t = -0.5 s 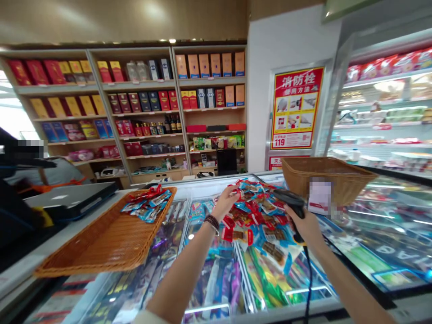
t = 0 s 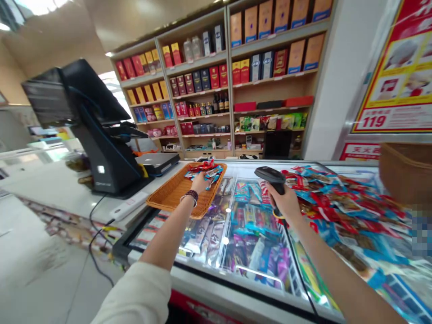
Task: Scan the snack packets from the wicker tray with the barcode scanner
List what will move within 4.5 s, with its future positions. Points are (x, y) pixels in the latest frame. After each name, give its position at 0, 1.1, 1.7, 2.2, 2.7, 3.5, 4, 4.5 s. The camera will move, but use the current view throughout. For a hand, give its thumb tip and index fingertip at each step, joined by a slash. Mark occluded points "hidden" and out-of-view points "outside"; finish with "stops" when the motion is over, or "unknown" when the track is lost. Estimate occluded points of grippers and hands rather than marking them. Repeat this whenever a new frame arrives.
black barcode scanner: (271, 177) (247, 188) (259, 196) (262, 196) (404, 199) (277, 182) (239, 184) (240, 187)
blue snack packet: hidden (207, 178) (235, 178) (238, 181) (284, 178) hidden hidden hidden
left hand: (210, 181)/(208, 175) (210, 179)/(208, 178) (232, 177)/(230, 181) (235, 178)/(233, 183) (283, 172)/(277, 175) (215, 175)/(212, 169) unknown
right hand: (266, 184)/(272, 194) (243, 195)/(247, 200) (258, 206)/(262, 211) (261, 205)/(266, 210) (389, 206)/(398, 225) (274, 190)/(278, 199) (237, 191)/(241, 197) (237, 194)/(242, 201)

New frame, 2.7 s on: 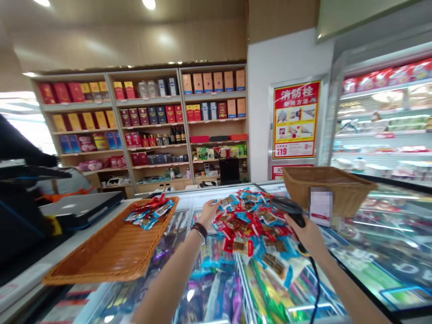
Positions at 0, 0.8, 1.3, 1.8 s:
black barcode scanner: (289, 208) (218, 211) (187, 219) (187, 222)
left hand: (224, 200)/(221, 203) (164, 212)/(161, 206) unknown
right hand: (284, 215)/(291, 228) (215, 219)/(221, 226) (184, 227)/(190, 233) (184, 231)/(190, 237)

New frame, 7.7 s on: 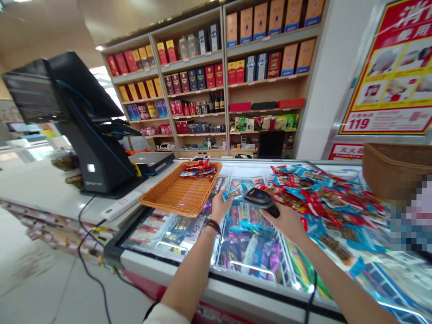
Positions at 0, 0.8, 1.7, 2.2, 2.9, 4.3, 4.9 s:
black barcode scanner: (261, 200) (368, 197) (249, 176) (238, 184) (235, 192) (233, 197) (235, 196)
blue snack packet: (234, 193) (284, 181) hidden hidden hidden hidden hidden
blue snack packet: hidden hidden hidden hidden hidden (184, 190) (191, 185)
bunch of red snack packets: (198, 168) (198, 168) (198, 168) (200, 167) (189, 176) (190, 189) (190, 189)
left hand: (232, 198)/(230, 195) (277, 178)/(271, 175) (200, 175)/(199, 167) (208, 179)/(206, 167) (190, 188)/(194, 188) (179, 180)/(183, 178) (185, 179)/(185, 179)
right hand: (262, 208)/(266, 212) (362, 205)/(367, 218) (247, 184)/(251, 190) (236, 189)/(240, 194) (234, 199)/(238, 200) (234, 206)/(237, 203) (235, 203)/(238, 202)

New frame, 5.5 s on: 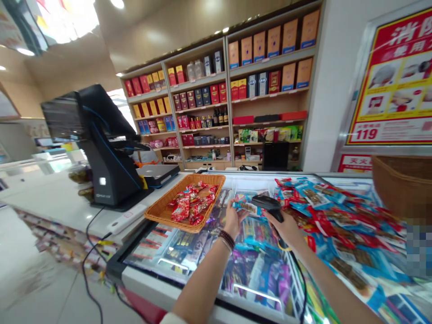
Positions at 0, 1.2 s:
blue snack packet: (247, 208) (233, 200)
left hand: (239, 203)/(236, 201) (233, 202)/(227, 199)

